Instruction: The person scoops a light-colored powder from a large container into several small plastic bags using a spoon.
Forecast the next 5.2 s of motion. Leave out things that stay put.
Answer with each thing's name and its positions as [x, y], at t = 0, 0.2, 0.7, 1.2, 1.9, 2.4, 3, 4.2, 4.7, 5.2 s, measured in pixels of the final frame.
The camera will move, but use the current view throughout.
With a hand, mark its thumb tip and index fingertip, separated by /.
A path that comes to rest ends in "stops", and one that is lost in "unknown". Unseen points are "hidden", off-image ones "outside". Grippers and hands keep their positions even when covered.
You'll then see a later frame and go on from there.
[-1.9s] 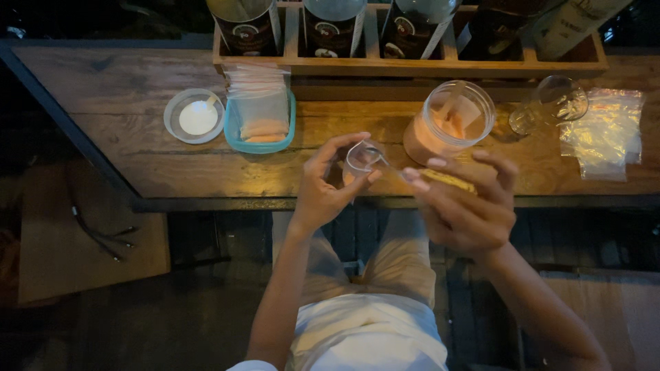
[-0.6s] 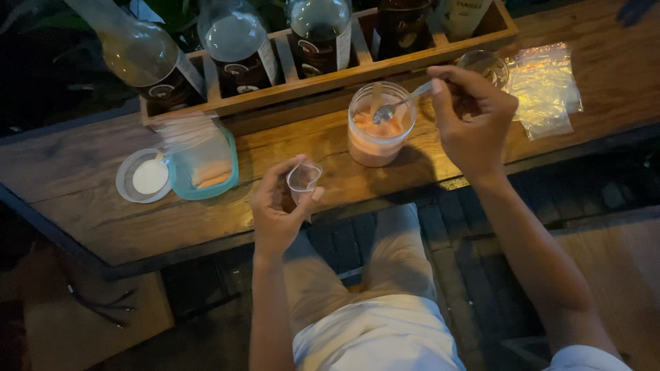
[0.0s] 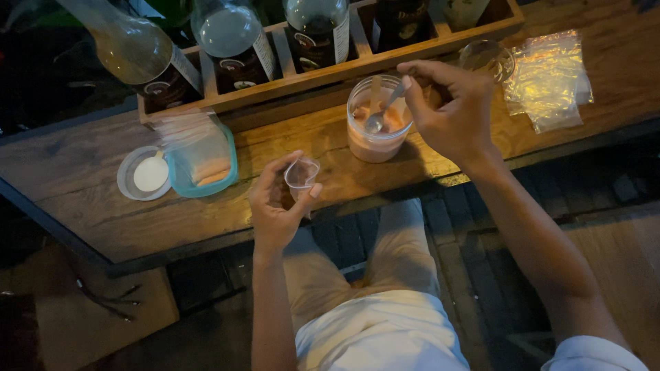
small metal spoon: [393, 99] [389, 101] [391, 98] [397, 88] [367, 106] [332, 131] [318, 164] [389, 106] [404, 97] [390, 101]
left hand: [317, 186]/[299, 155] [317, 186]/[299, 156] [317, 187]/[298, 156] [317, 189]/[298, 156] [317, 190]/[298, 158] [313, 193]/[293, 159] [309, 190]/[284, 155] [308, 189]/[294, 158] stops
right hand: [404, 80]/[399, 68] [404, 80]/[397, 73] [406, 74]/[400, 69] [421, 56]/[415, 52] [397, 77]/[390, 68] [365, 114]/[361, 101] [339, 168]/[338, 155] [433, 103]/[428, 89] [431, 70]/[421, 58] [405, 76]/[396, 70]

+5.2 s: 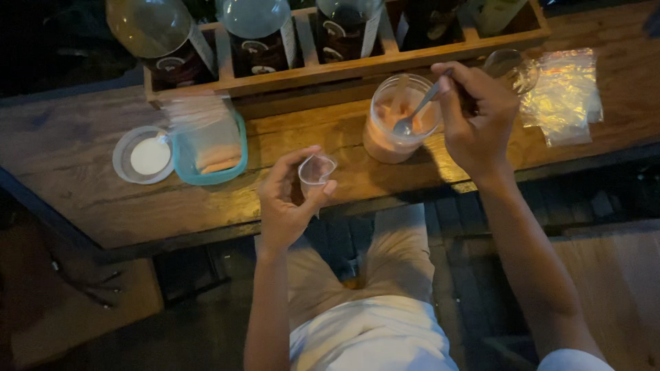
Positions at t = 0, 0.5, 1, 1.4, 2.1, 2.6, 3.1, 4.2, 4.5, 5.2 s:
small metal spoon: [423, 102] [427, 104] [428, 103] [430, 93] [393, 104] [355, 128] [347, 144] [326, 195] [327, 195] [391, 134]
left hand: [333, 185]/[317, 152] [335, 184]/[320, 150] [337, 185]/[321, 151] [335, 185]/[319, 151] [334, 189]/[317, 154] [326, 186]/[308, 150] [325, 189]/[305, 152] [326, 187]/[303, 150] [324, 186]/[304, 151] [331, 191]/[315, 156]
right hand: [443, 77]/[433, 70] [449, 78]/[436, 70] [456, 69]/[445, 62] [458, 58]/[449, 52] [435, 74]/[424, 71] [394, 106]/[381, 102] [385, 134]/[380, 123] [366, 236]/[337, 224] [357, 238]/[335, 234] [431, 126]/[423, 118]

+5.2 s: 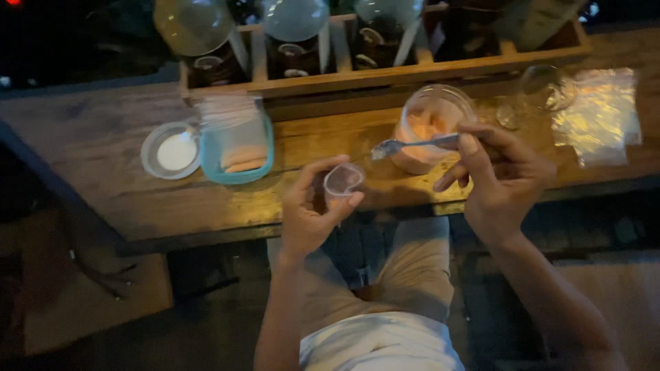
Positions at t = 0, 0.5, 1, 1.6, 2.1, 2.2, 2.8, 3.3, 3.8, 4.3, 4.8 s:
small metal spoon: [423, 143] [491, 104] [471, 116] [467, 118] [465, 116] [466, 116] [459, 109] [460, 95] [419, 124] [387, 142] [377, 159]
right hand: [466, 138]/[458, 129] [536, 94]/[525, 83] [485, 100]/[480, 87] [479, 102]/[471, 86] [485, 93]/[473, 83] [486, 93]/[476, 83] [484, 78]/[473, 73] [495, 66]/[481, 62] [468, 99]/[456, 102] [424, 131]/[418, 126] [413, 160]/[412, 152]

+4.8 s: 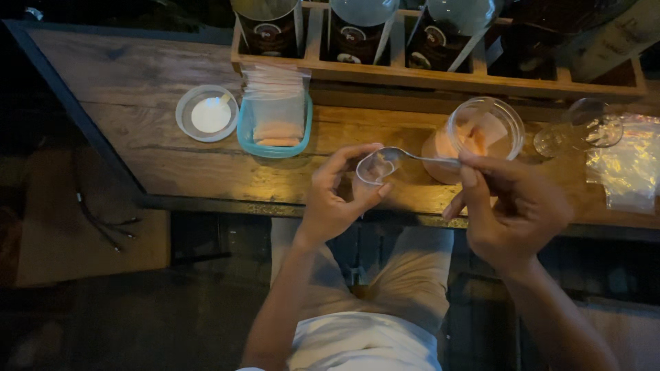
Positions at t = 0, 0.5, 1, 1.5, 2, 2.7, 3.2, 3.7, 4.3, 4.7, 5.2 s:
small metal spoon: [427, 159] [404, 188] [386, 193] [415, 179] [484, 156] [523, 134] [516, 136] [516, 136] [520, 128] [523, 124] [514, 124]
left hand: [388, 188]/[378, 147] [386, 190]/[378, 146] [388, 185]/[375, 146] [390, 188]/[382, 152] [394, 193]/[388, 155] [391, 188]/[382, 153] [393, 186]/[385, 153] stops
right hand: [465, 166]/[466, 158] [431, 208]/[425, 210] [420, 249]/[393, 235] [448, 189]/[450, 184] [534, 156]/[524, 144] [551, 121]/[546, 103] [540, 122]/[535, 105] [549, 116]/[542, 102] [560, 106]/[552, 95] [563, 103]/[553, 95] [566, 111]/[553, 100]

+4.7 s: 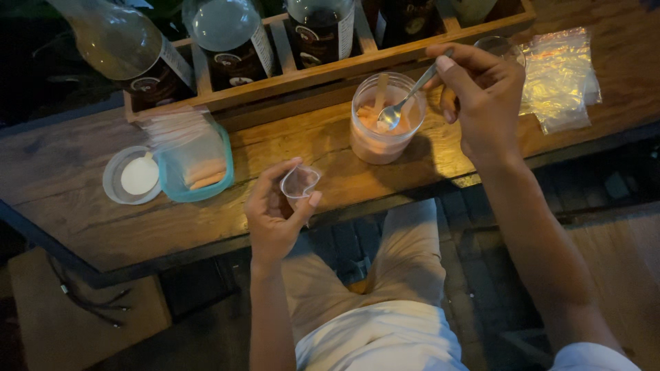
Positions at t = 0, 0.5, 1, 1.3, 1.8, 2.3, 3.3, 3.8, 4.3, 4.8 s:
small metal spoon: [414, 91] [394, 97] [350, 119] [339, 132] [334, 153] [333, 177] [411, 98] [445, 85] [426, 93] [415, 105]
small clear zip bag: [300, 187] [300, 188] [298, 189] [294, 191] [292, 190] [292, 191] [268, 183] [295, 191] [295, 175] [314, 180]
left hand: [317, 193]/[299, 163] [318, 196]/[300, 162] [315, 197]/[295, 164] [312, 199]/[293, 166] [312, 199]/[291, 165] [310, 200]/[290, 163] [231, 172]/[272, 146] [288, 192]/[310, 159] [294, 179]/[303, 142] [336, 191]/[305, 152]
right hand: [440, 60]/[429, 55] [431, 71]/[419, 64] [388, 95]/[375, 86] [376, 112]/[366, 106] [371, 142]/[362, 132] [377, 183]/[369, 166] [457, 100]/[449, 85] [491, 86]/[482, 71] [467, 77]/[458, 69] [444, 80]/[435, 64]

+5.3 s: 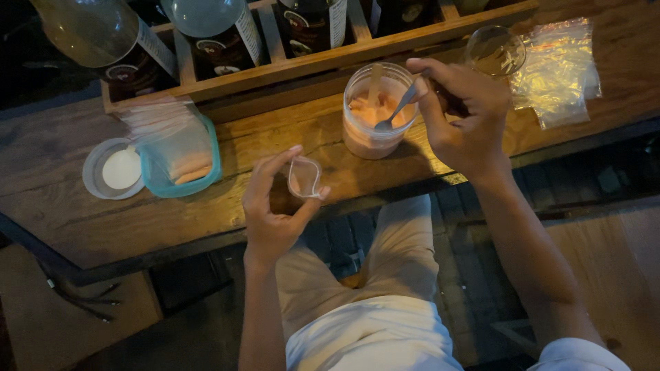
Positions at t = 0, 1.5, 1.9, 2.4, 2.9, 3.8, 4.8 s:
small metal spoon: [401, 103] [402, 94] [360, 127] [338, 148] [326, 170] [345, 154] [427, 82]
small clear zip bag: [304, 178] [299, 177] [298, 178] [296, 180] [288, 180] [284, 175] [246, 182]
left hand: [325, 191]/[296, 150] [323, 187]/[297, 151] [323, 190]/[298, 151] [319, 192]/[292, 152] [308, 189]/[286, 151] [291, 184]/[285, 148] [253, 177]/[226, 137]
right hand: [419, 82]/[410, 65] [439, 63]/[424, 62] [399, 97]/[388, 92] [373, 135]/[366, 123] [361, 166]/[352, 162] [390, 170]/[381, 163] [478, 85]/[469, 74]

